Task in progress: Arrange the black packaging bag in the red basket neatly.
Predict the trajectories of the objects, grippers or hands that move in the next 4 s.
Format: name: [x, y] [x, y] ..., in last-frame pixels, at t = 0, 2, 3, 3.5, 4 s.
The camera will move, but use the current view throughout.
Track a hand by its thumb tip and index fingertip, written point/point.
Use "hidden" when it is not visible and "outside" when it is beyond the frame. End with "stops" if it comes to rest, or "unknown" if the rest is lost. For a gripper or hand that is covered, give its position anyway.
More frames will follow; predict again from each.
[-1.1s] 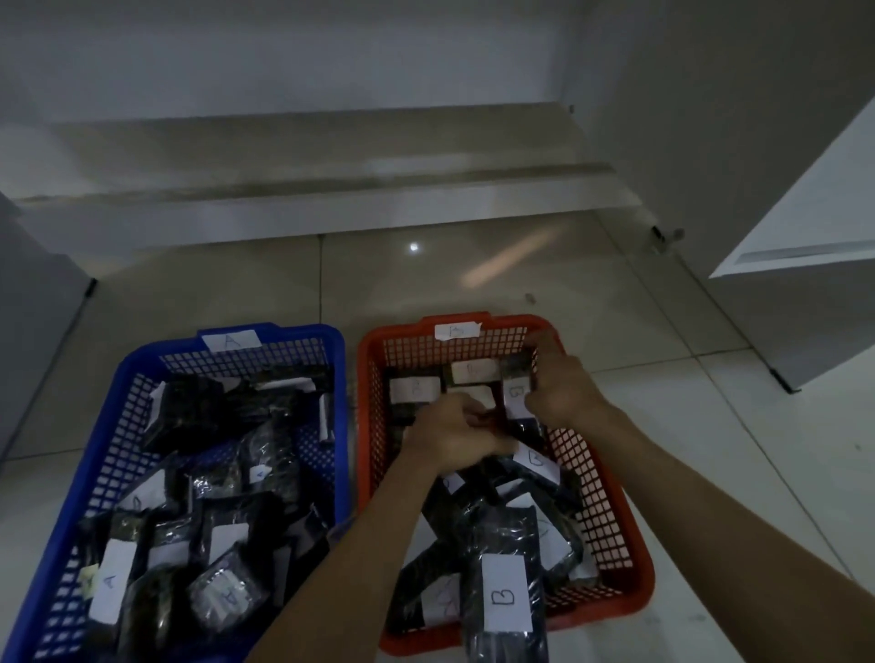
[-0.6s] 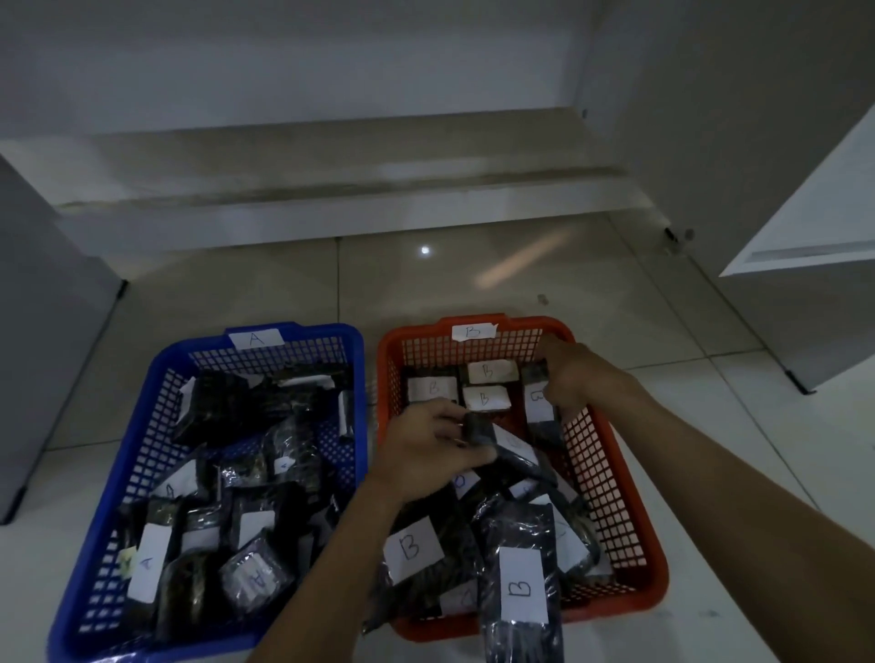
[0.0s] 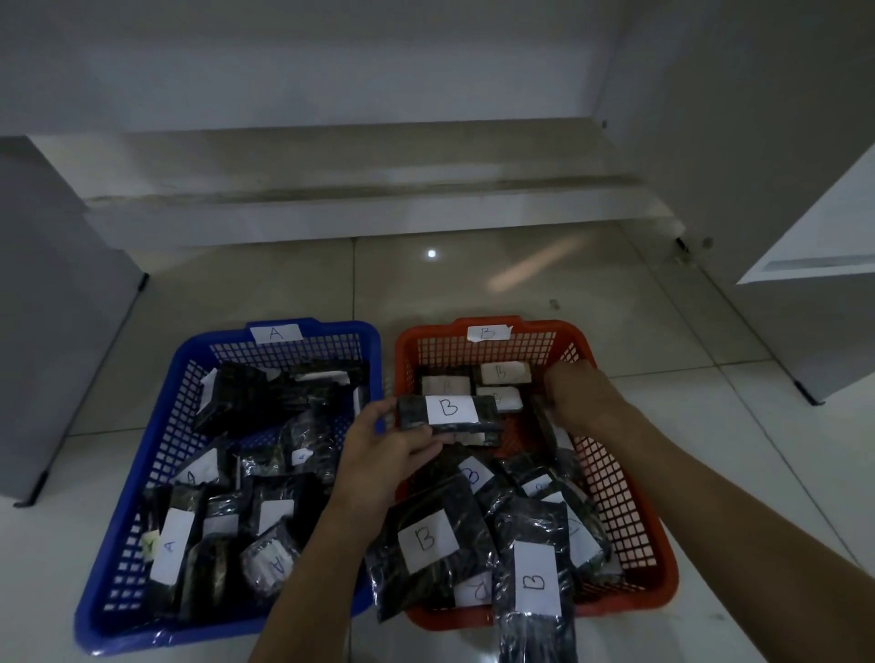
long black packet labeled B: [448, 411] [451, 372] stops
wide flat black packet labeled B: [428, 541] [428, 541] [448, 473] [453, 385] [467, 417]
left hand: [430, 432]/[417, 403] [446, 391]/[448, 383] [399, 476]/[370, 442] [443, 409]/[450, 382] [455, 435]/[472, 413]
right hand: [546, 404]/[549, 399] [473, 372]/[492, 378] [481, 432]/[483, 447] [480, 380]/[488, 372] [493, 415]/[501, 411]

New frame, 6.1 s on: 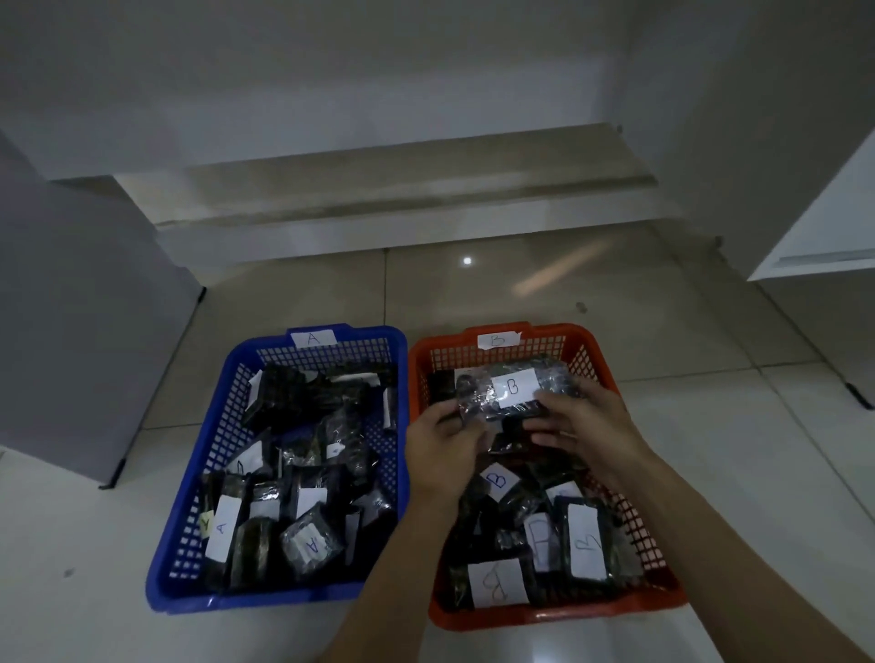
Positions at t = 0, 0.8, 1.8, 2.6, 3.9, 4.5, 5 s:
long shiny black packet labeled B: [514, 388] [480, 374] stops
black packet with long B label: [585, 541] [585, 541] [568, 440] [551, 384] [564, 394] hidden hidden
small black packet labeled B: hidden hidden [612, 551] [612, 551] [565, 460] [565, 365] [572, 374]
left hand: [483, 421]/[469, 404] [480, 406]/[480, 367] [540, 421]/[536, 402] [474, 398]/[494, 360] [546, 458]/[531, 424] [550, 366]/[554, 351] [556, 367]/[549, 349]
right hand: [535, 398]/[536, 385] [497, 376]/[525, 397] [549, 436]/[576, 399] [535, 395]/[556, 378] [585, 442]/[585, 454] [556, 377]/[551, 387] [545, 451]/[541, 434]

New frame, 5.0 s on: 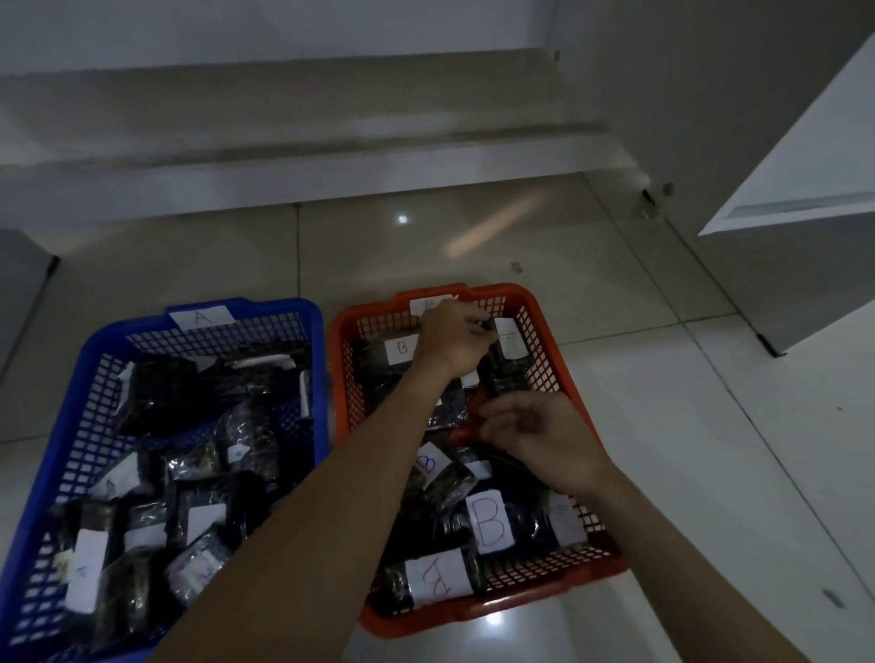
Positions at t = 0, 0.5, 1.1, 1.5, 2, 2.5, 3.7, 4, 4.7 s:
bulky black packet with large red B: [491, 521] [486, 526] [569, 419] [544, 427] [539, 444] [487, 530] [490, 534] [490, 534] [485, 520]
small black packet labeled B: hidden hidden [403, 463] [406, 468] [422, 504] [402, 500] [465, 346] stops
black packet with bold blue B: [435, 468] [434, 462] [491, 514] [501, 519] hidden hidden hidden hidden hidden
left hand: [491, 336]/[484, 316] [474, 502]/[461, 454] [507, 526]/[486, 490] [498, 514]/[451, 473] [431, 496]/[420, 471] [387, 515]/[387, 508] [439, 368]/[438, 342] [436, 370]/[441, 344] [473, 572]/[467, 489]
right hand: [482, 432]/[477, 414] [485, 571]/[483, 496] [579, 436]/[581, 389] [554, 432]/[555, 399] [550, 444]/[550, 413] [480, 518]/[468, 475] [480, 343]/[477, 337] [475, 341]/[475, 338] [511, 595]/[476, 486]

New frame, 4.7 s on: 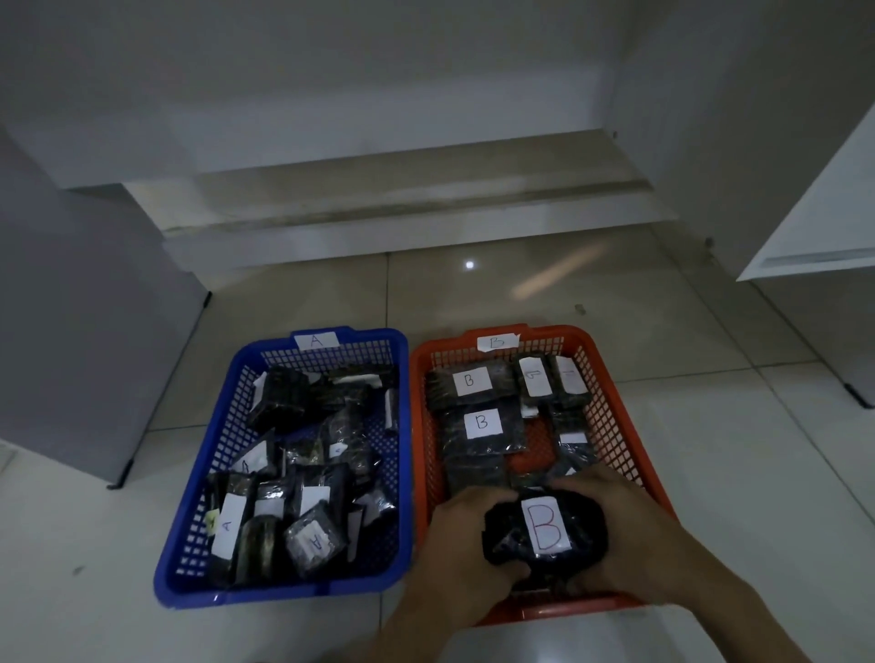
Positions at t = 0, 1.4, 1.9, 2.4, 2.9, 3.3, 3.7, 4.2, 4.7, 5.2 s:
bulky black packet with large red B: [544, 530] [482, 425] [473, 419] stops
black packet with bold blue B: hidden [556, 500] [475, 359] [461, 366] stops
rectangular black packet labeled B: [577, 499] [577, 499] [577, 499] [577, 499] [573, 489] [564, 465] [564, 409] [545, 356] stops
slim black packet with small blue B: hidden [533, 510] [533, 510] [533, 510] [533, 510] [533, 510] [533, 510] [533, 510] [532, 505] [571, 485]
left hand: [533, 569]/[529, 494] [477, 459]/[472, 387] [471, 457]/[466, 402] [458, 454]/[462, 407] [461, 462]/[471, 409] [522, 527]/[528, 477] [532, 515]/[529, 467] [529, 511]/[529, 461] [487, 516]/[507, 468] [509, 516]/[489, 472]
right hand: [567, 595]/[537, 494] [565, 539]/[572, 489] [491, 384]/[484, 350] [477, 376]/[465, 353] [566, 484]/[578, 474] [574, 500]/[574, 463] [586, 435]/[570, 402] [559, 383]/[543, 348] [533, 524]/[530, 481] [581, 480]/[592, 451]

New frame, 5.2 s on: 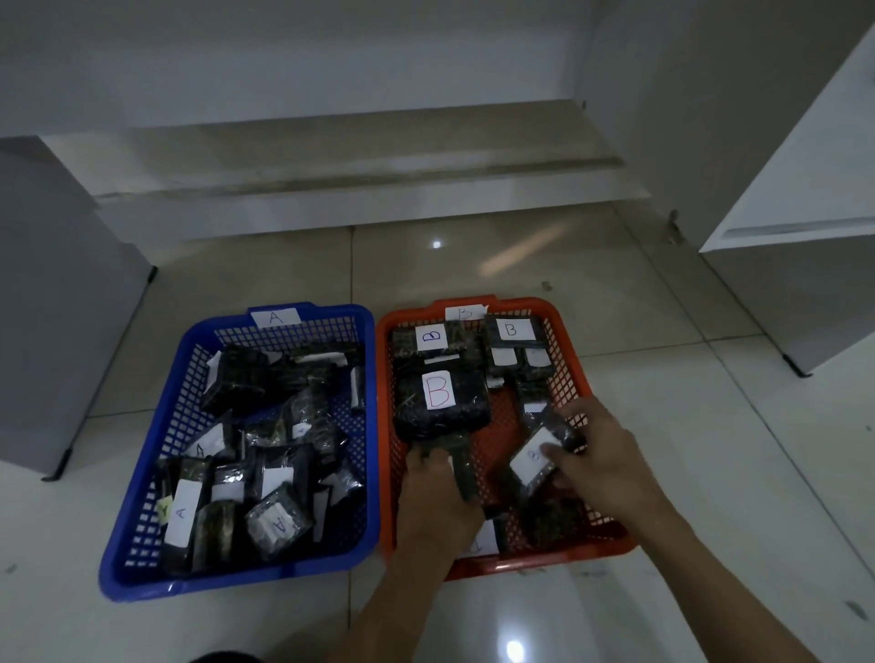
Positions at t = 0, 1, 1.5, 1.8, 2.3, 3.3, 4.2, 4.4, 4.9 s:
slim black packet with small blue B: [537, 457] [509, 441] [519, 460] [522, 446] [512, 437] [511, 457] hidden hidden [518, 450]
tiny black packet labeled B: [554, 522] [554, 522] [554, 522] [554, 522] [554, 522] [554, 522] [530, 464] [529, 457] [512, 411]
left hand: [477, 490]/[457, 447] [478, 482]/[441, 441] [478, 486]/[439, 441] [479, 484]/[438, 439] [480, 480]/[439, 439] [465, 427]/[453, 376] [539, 496]/[521, 442] [529, 484]/[518, 438] [464, 431]/[456, 394]
right hand: [546, 451]/[558, 423] [533, 430]/[529, 412] [533, 479]/[537, 441] [511, 470]/[534, 453] [487, 461]/[517, 450] [531, 472]/[521, 432] [539, 479]/[541, 449] [550, 496]/[540, 408] [511, 441]/[510, 396]

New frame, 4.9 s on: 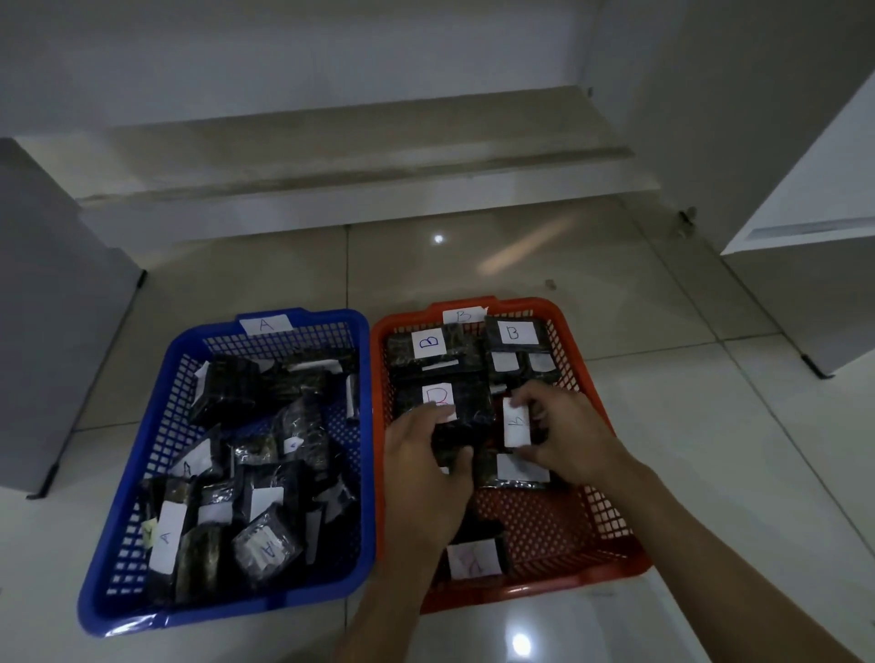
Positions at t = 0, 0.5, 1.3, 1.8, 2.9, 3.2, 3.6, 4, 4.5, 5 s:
black packet with thin red B: [473, 558] [473, 558] [481, 540] [524, 474] [528, 393] stops
flat square black packet labeled B: [461, 516] [461, 516] [461, 516] [461, 516] [424, 507] [424, 512] [431, 538] [502, 564] [541, 504] [522, 453]
left hand: [465, 446]/[456, 406] [440, 431]/[455, 392] [460, 511]/[444, 451] [512, 497]/[511, 463] [387, 461]/[398, 456] [417, 456]/[414, 444] [431, 448]/[457, 380] [435, 441]/[459, 380] [520, 525]/[505, 486] [492, 453]/[501, 445]
right hand: [515, 454]/[513, 405] [509, 454]/[501, 405] [492, 536]/[502, 520] [528, 525]/[554, 428] [439, 503]/[468, 478] [446, 503]/[464, 480] [458, 528]/[469, 519] [538, 530]/[533, 529] [530, 517]/[519, 488] [545, 497]/[529, 438]

